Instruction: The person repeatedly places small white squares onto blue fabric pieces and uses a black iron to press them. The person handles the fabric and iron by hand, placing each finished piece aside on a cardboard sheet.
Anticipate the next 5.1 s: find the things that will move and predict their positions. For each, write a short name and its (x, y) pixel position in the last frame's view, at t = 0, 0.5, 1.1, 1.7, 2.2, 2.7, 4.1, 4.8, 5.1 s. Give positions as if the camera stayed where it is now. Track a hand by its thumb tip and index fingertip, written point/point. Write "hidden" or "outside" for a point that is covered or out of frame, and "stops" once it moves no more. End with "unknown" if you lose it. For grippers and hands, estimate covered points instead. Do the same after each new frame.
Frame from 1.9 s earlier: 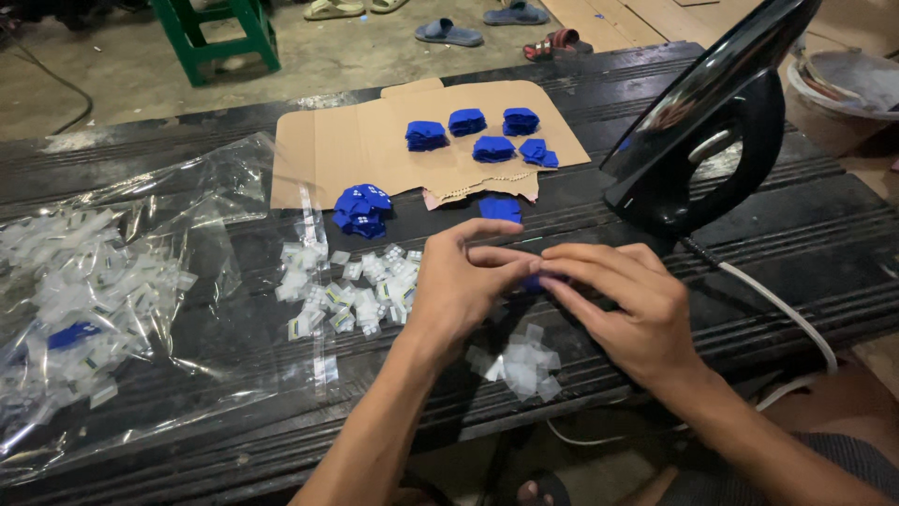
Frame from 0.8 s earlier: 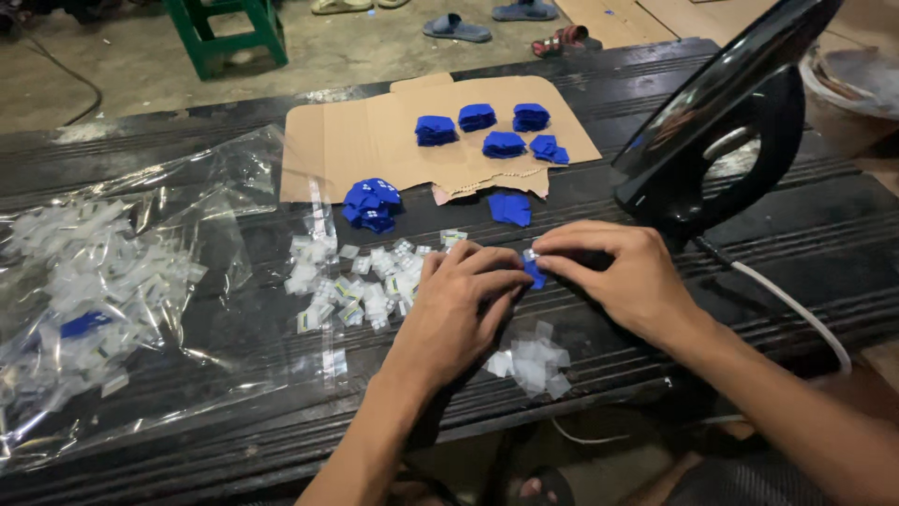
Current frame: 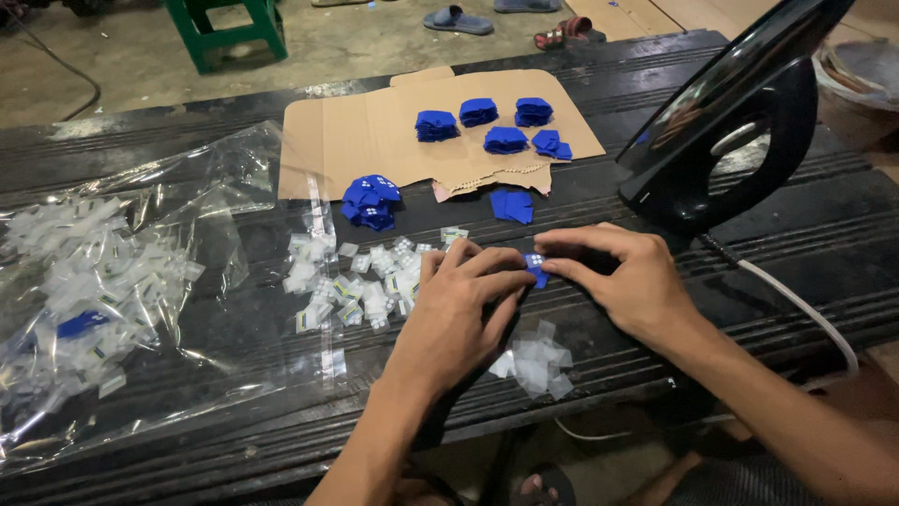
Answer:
black clothes iron: (733, 119) (733, 119) (733, 119) (733, 119) (733, 119) (732, 109) (672, 247) stops
right hand: (544, 262)/(535, 234) (546, 264)/(537, 236) (557, 248)/(546, 225) (559, 242)/(552, 228) (643, 210)/(631, 198) (793, 113)/(778, 140) (613, 198)/(642, 187) (610, 209)/(639, 197) (609, 205)/(640, 202)

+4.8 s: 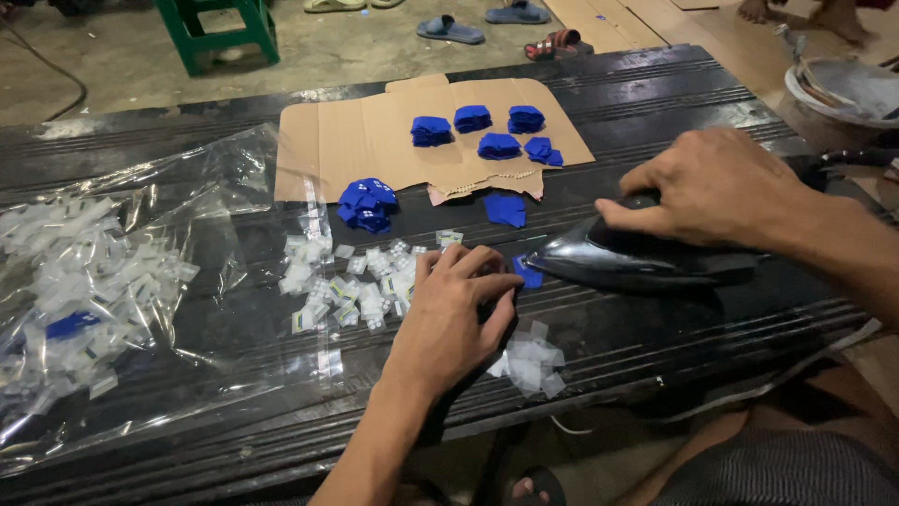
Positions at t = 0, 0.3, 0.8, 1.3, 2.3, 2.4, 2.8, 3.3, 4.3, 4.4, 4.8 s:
black clothes iron: (657, 250) (654, 250) (656, 250) (654, 251) (658, 248) (666, 243) (730, 117) (736, 133) (726, 132) stops
left hand: (511, 295)/(522, 283) (513, 294)/(522, 286) (514, 293)/(523, 283) (514, 293)/(522, 284) (511, 293)/(522, 286) (514, 292)/(522, 286) (515, 293)/(524, 284) (510, 290)/(518, 282) (540, 286)/(520, 264) (534, 291)/(519, 276) (527, 290)/(522, 279)
right hand: (600, 212)/(628, 201) (599, 209)/(628, 206) (601, 212)/(634, 201) (604, 216)/(634, 203) (611, 210)/(661, 212) (616, 204)/(684, 212) (827, 28)/(788, 61) (830, 127)/(789, 161) (737, 163)/(742, 161) (610, 227)/(604, 219) (578, 254)/(568, 230)

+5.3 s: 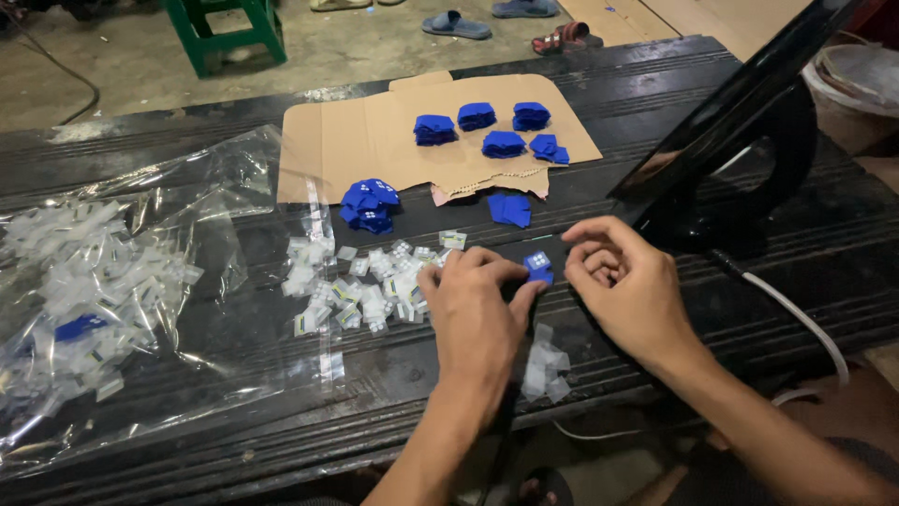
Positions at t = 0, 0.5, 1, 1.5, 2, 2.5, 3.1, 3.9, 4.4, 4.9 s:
small translucent white transfer square: (538, 260) (545, 251) (542, 255) (529, 245) (531, 248) (529, 248) (527, 249) (529, 244) (533, 250) (537, 250)
left hand: (539, 286)/(528, 276) (539, 275)/(537, 262) (531, 255)/(535, 247) (516, 250)/(520, 239) (525, 254)/(529, 244) (524, 253)/(527, 245) (521, 253)/(526, 245) (533, 254)/(530, 242) (523, 254)/(527, 245) (520, 258)/(527, 250)
right hand: (575, 269)/(565, 240) (544, 269)/(543, 225) (541, 269)/(556, 251) (526, 272)/(553, 244) (532, 262)/(536, 243) (532, 261)/(533, 248) (531, 263)/(530, 252) (540, 250)/(532, 247) (545, 252)/(539, 248) (550, 240)/(542, 238)

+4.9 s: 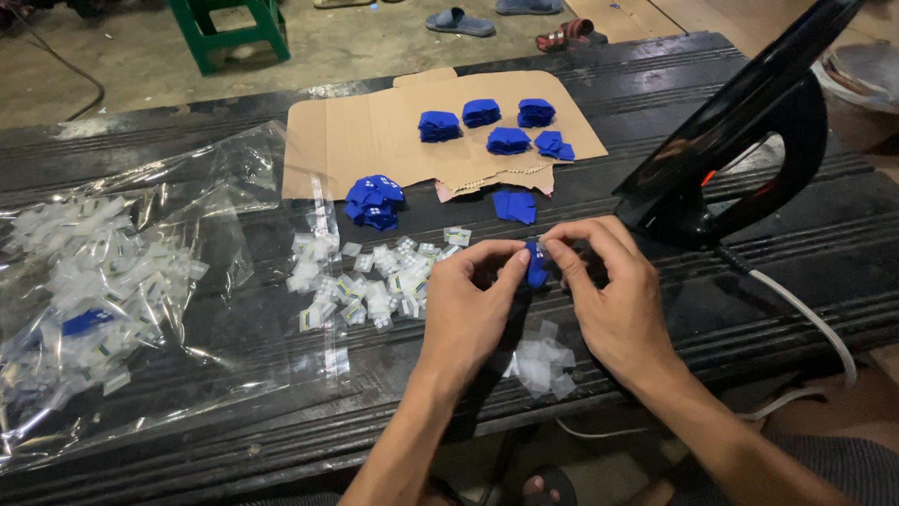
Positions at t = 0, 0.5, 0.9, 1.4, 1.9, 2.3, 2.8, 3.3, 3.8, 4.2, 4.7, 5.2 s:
blue fabric piece: (537, 263) (538, 269) (503, 228) (381, 176) (376, 177) (367, 181) stops
small translucent white transfer square: (542, 246) (548, 248) (562, 240) (558, 243) (551, 246) (555, 243) (530, 326) stops
blue fabric piece: hidden hidden hidden hidden hidden hidden (519, 205) (519, 205) (516, 202) (514, 205) (524, 216) (529, 259)
left hand: (525, 253)/(532, 246) (527, 257)/(538, 252) (494, 218)/(502, 209) (365, 167)/(365, 163) (354, 165)/(358, 160) (363, 149)/(374, 143) (478, 264)/(494, 246) (482, 268)/(489, 253) (483, 272)/(488, 258) (481, 271)/(486, 257) (477, 271)/(482, 256) (466, 265)/(467, 246)
right hand: (555, 235)/(548, 234) (560, 236)/(549, 239) (571, 234)/(558, 231) (573, 238)/(560, 233) (562, 241)/(553, 234) (566, 243)/(555, 233) (538, 321)/(531, 310) (518, 220)/(515, 209) (515, 213)/(515, 212) (515, 206)/(523, 210) (534, 211)/(530, 213) (548, 288)/(524, 268)

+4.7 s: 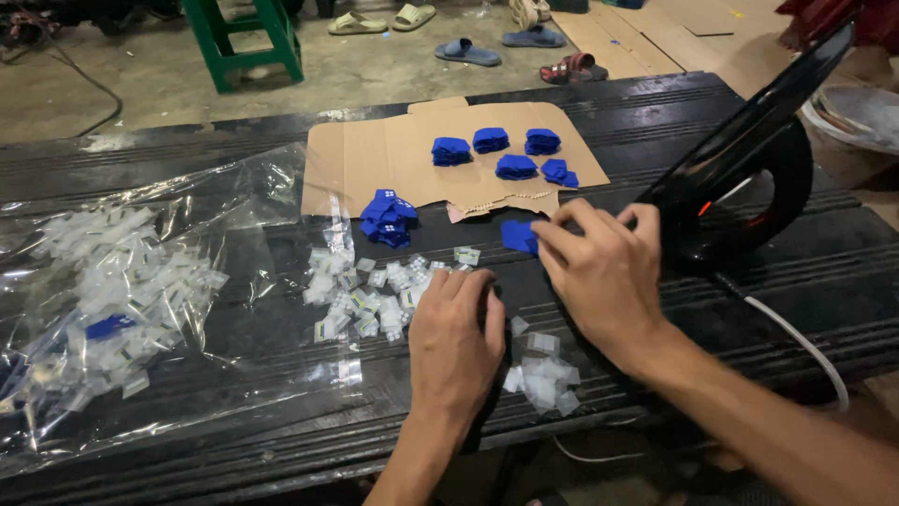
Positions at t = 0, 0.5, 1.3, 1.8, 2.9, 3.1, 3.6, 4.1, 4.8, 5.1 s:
blue fabric piece: (534, 239) (537, 280) stops
small translucent white transfer square: hidden hidden (465, 269) (540, 282) (569, 273) (561, 276) (540, 275) stops
left hand: (489, 289)/(494, 276) (479, 283)/(480, 265) (466, 277)/(457, 288) (536, 290)/(542, 276) (515, 286)/(529, 278) (531, 301)/(541, 296) (532, 303)/(535, 303) stops
right hand: (543, 235)/(539, 237) (554, 308)/(532, 288) (582, 283)/(570, 277) (548, 288)/(535, 268) (570, 285)/(567, 273) (568, 287)/(559, 273) (547, 282)/(538, 266) (544, 281)/(537, 254) (559, 262)/(550, 246) (608, 252)/(589, 238)

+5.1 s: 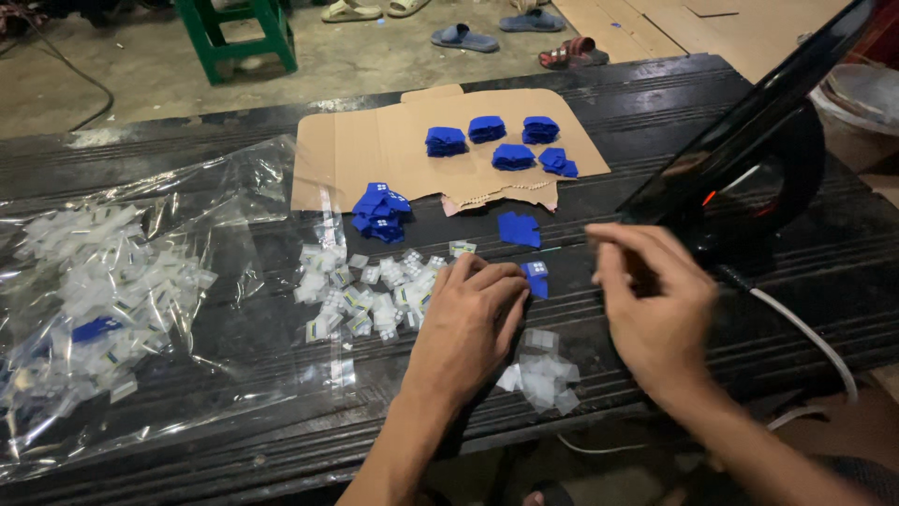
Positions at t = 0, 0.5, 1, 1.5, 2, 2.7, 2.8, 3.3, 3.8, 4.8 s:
black clothes iron: (740, 145) (744, 143) (731, 164) (694, 253) (679, 256) (675, 256) (675, 255) (683, 255) stops
right hand: (610, 245)/(590, 230) (782, 169)/(798, 184) (743, 91)/(780, 111) (651, 245)/(677, 184) (636, 249)/(657, 188) (632, 250)/(657, 186) (631, 250)/(655, 192) (641, 249)/(664, 186) (636, 251)/(660, 203) (643, 252)/(665, 200)

